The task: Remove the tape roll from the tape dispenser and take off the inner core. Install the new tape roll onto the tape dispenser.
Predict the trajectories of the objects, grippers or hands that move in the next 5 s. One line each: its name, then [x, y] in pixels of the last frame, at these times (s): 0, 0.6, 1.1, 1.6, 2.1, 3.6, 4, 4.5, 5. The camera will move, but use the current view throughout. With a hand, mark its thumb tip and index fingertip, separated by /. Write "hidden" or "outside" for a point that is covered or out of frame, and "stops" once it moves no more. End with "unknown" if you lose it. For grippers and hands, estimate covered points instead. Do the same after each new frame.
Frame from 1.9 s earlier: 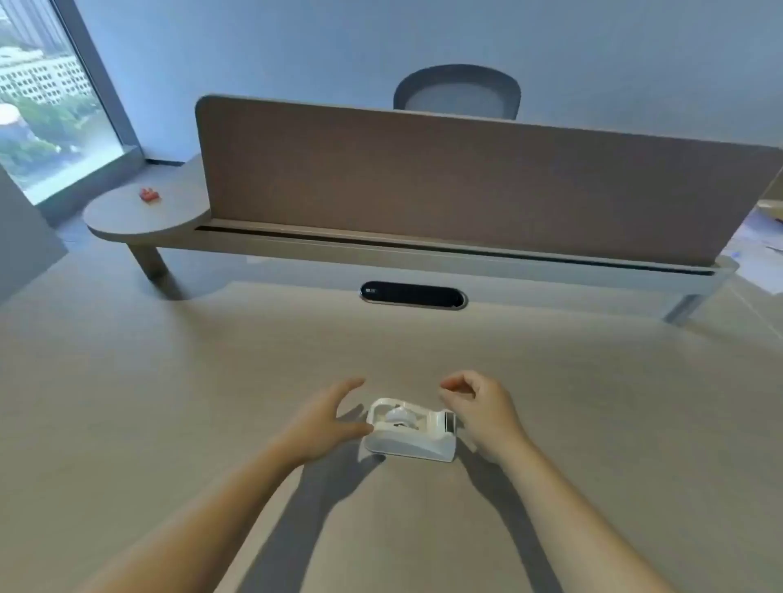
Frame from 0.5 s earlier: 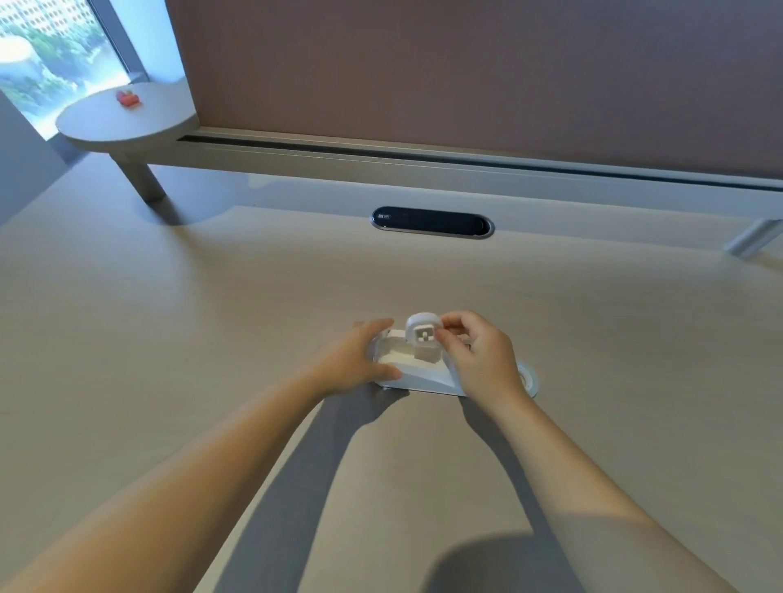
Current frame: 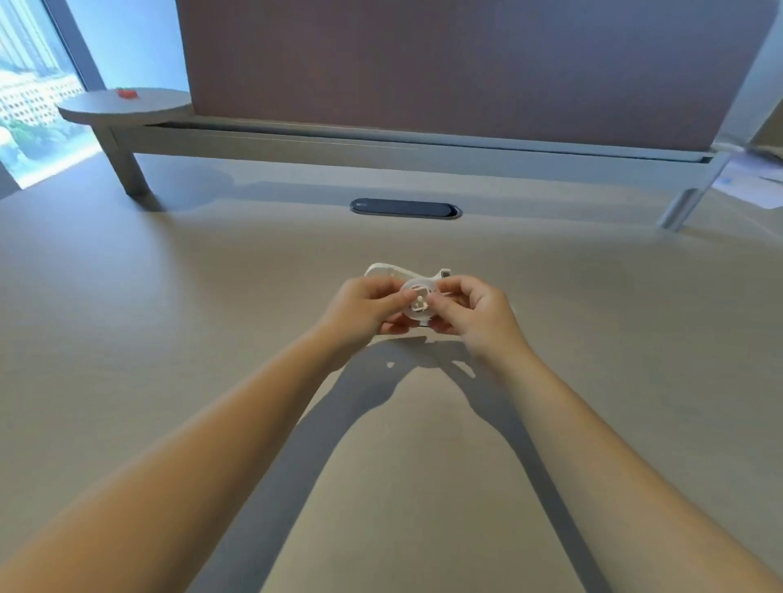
white used tape roll: [420, 300] [417, 340] [474, 359] [485, 367] stops
small white plastic inner core: [420, 302] [418, 346] [432, 333] [455, 332] [451, 336] [412, 324] stops
translucent new tape roll: [498, 312] [498, 312] [498, 312] [495, 313] [506, 311] [411, 320] stops
left hand: [420, 288]/[430, 291] [423, 326]/[429, 329] [431, 322]/[436, 324] [455, 322]/[461, 326] [450, 324]/[460, 327] [406, 312]/[418, 307] stops
right hand: [421, 289]/[420, 289] [416, 322]/[416, 329] [472, 341]/[474, 335] [484, 326]/[490, 306] [528, 294]/[511, 303] [420, 308]/[411, 314] [418, 309]/[410, 317] [416, 312]/[407, 316] [409, 313]/[414, 314]

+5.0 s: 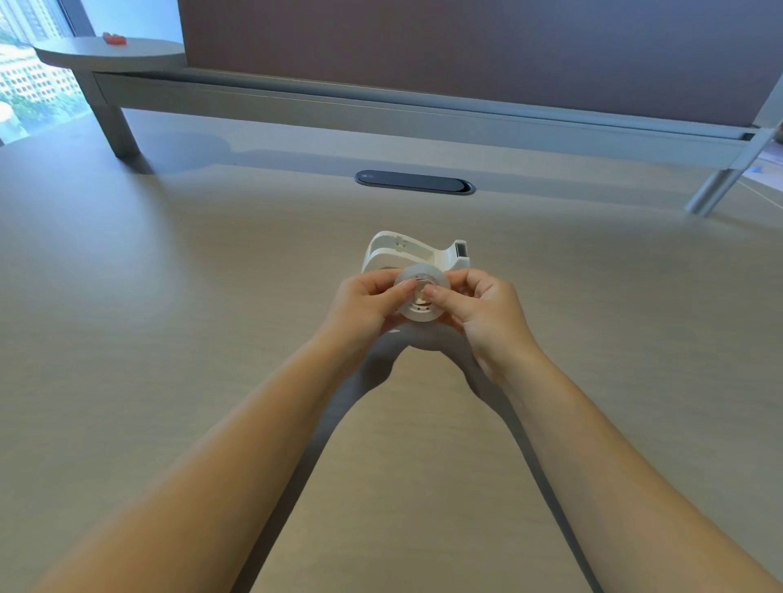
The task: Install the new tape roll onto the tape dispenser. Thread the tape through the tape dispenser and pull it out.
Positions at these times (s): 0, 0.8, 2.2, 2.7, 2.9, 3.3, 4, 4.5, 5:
small white plastic inner core: [422, 295] [425, 297] [429, 287] [429, 292] [426, 291] [411, 241] [406, 202] [412, 218] [401, 248]
translucent new tape roll: [422, 292] [423, 294] [430, 284] [430, 287] [428, 284] [412, 227] [407, 203] [412, 205] [400, 238]
left hand: [417, 278]/[433, 278] [418, 275]/[436, 275] [420, 268]/[436, 276] [418, 272]/[435, 272] [416, 269]/[434, 263] [399, 222]/[408, 211] [413, 218]/[410, 187] [393, 188]/[394, 199] [389, 226]/[393, 228]
right hand: [420, 283]/[426, 284] [420, 288]/[420, 281] [431, 277]/[425, 276] [429, 282]/[429, 273] [427, 281]/[428, 271] [420, 238]/[422, 227] [419, 197]/[418, 173] [424, 206]/[427, 199] [406, 237]/[408, 231]

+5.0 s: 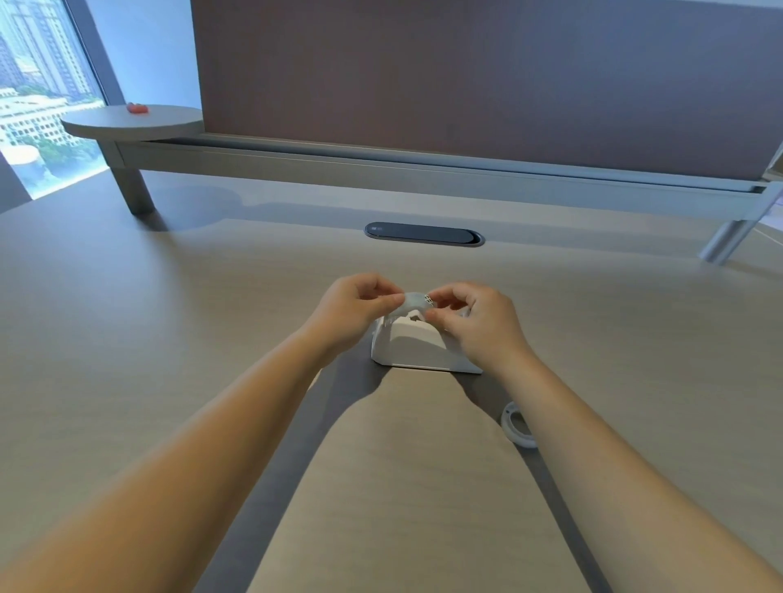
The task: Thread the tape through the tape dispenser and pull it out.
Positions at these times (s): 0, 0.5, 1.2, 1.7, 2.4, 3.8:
left hand: [402, 293]/[406, 293] [400, 298]/[400, 303] [401, 299]/[406, 295] [408, 299]/[407, 290] [425, 326]/[408, 295] [426, 327]/[408, 295]
right hand: [420, 304]/[421, 295] [434, 309]/[426, 298] [432, 293]/[425, 293] [458, 282]/[457, 309] [464, 293]/[473, 301] [471, 320]/[486, 334]

